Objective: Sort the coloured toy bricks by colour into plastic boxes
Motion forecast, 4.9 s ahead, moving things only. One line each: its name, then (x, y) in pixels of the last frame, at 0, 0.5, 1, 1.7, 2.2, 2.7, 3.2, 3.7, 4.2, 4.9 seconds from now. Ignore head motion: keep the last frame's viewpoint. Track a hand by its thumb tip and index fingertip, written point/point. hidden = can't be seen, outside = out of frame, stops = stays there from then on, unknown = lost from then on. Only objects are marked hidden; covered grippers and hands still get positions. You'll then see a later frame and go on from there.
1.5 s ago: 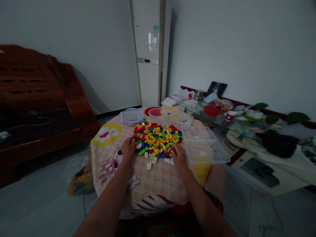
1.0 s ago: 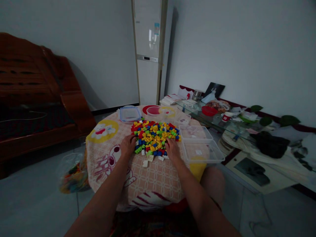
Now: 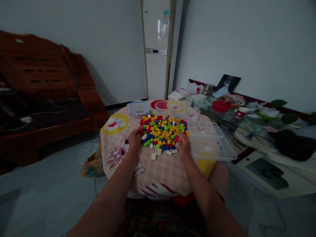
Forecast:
small green toy brick: hidden hidden hidden hidden (183, 137) (196, 141) (199, 143) stops
right hand: (180, 139)/(176, 135) (175, 142)/(172, 139) (169, 142)/(169, 141) (172, 139)/(171, 135) (183, 140)/(181, 135) (194, 141)/(193, 133) (175, 141)/(173, 142) (175, 141)/(174, 140) (174, 144)/(174, 143) (194, 139)/(192, 136)

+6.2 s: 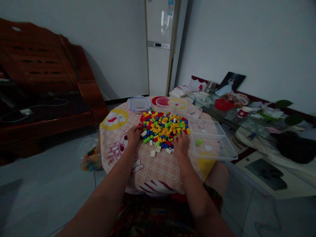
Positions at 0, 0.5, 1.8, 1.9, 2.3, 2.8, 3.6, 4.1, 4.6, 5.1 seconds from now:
small green toy brick: hidden (184, 135) (196, 143) stops
right hand: (176, 138)/(175, 137) (186, 136)/(184, 134) (179, 136)/(177, 133) (179, 137)/(177, 134) (183, 137)/(178, 135) (184, 138)/(181, 133) (182, 139)/(179, 139) (192, 137)/(189, 138) (171, 141)/(169, 142) (167, 141)/(168, 140)

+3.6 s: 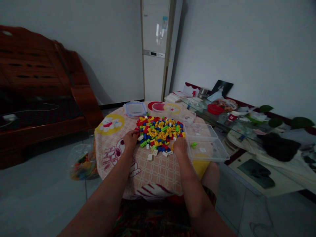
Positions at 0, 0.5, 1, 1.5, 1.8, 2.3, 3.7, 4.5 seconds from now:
right hand: (178, 142)/(175, 143) (188, 140)/(185, 141) (168, 145)/(165, 146) (164, 144)/(165, 143) (164, 143)/(165, 144) (171, 142)/(170, 142) (165, 146)/(164, 146) (183, 143)/(182, 142)

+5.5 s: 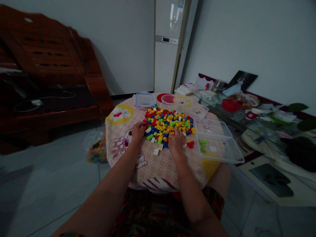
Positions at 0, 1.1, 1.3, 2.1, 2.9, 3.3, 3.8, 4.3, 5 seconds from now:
green toy brick: hidden hidden hidden hidden (165, 139) (165, 139) (170, 138) (206, 139) (208, 150)
right hand: (170, 137)/(167, 137) (170, 138)/(169, 137) (182, 136)/(181, 135) (165, 139)/(160, 136) (172, 140)/(168, 141) (163, 143)/(162, 141) (170, 141)/(168, 137) (205, 141)/(205, 137) (173, 142)/(171, 142)

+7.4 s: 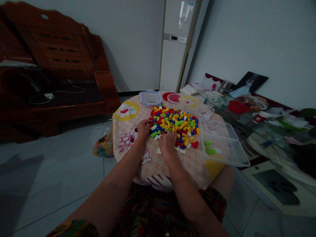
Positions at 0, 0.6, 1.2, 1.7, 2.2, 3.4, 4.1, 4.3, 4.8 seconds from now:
small green toy brick: hidden hidden hidden hidden hidden (199, 134) (185, 140) (181, 139) (176, 137)
left hand: (148, 124)/(152, 122) (147, 125)/(152, 122) (148, 125)/(152, 122) (147, 125)/(152, 122) (147, 125)/(152, 122) (148, 125)/(152, 122) (148, 124)/(151, 121) (149, 122)/(152, 120) (175, 141)/(176, 137)
right hand: (161, 138)/(161, 138) (187, 140)/(184, 140) (194, 139)/(190, 137) (172, 133)/(169, 127) (169, 133)/(168, 131) (200, 137)/(200, 132) (187, 139)/(185, 136) (182, 138)/(181, 137) (177, 139)/(175, 134)

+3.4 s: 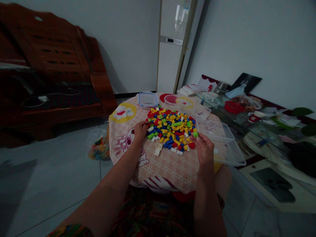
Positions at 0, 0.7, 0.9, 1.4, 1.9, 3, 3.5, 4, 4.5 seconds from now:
small green toy brick: (195, 134) (182, 141) (177, 140) (173, 137) (189, 138) (207, 143) stops
left hand: (145, 126)/(149, 124) (145, 125)/(148, 122) (146, 124)/(149, 121) (172, 142)/(173, 138) (164, 137)/(164, 137) (170, 143)/(169, 142) (165, 138)/(166, 139) stops
right hand: (197, 137)/(196, 133) (184, 139)/(182, 137) (178, 139)/(178, 137) (174, 139)/(172, 135) (188, 139)/(187, 135) (171, 142)/(168, 141) (196, 141)/(194, 140) (194, 144)/(189, 142) (211, 139)/(209, 135)

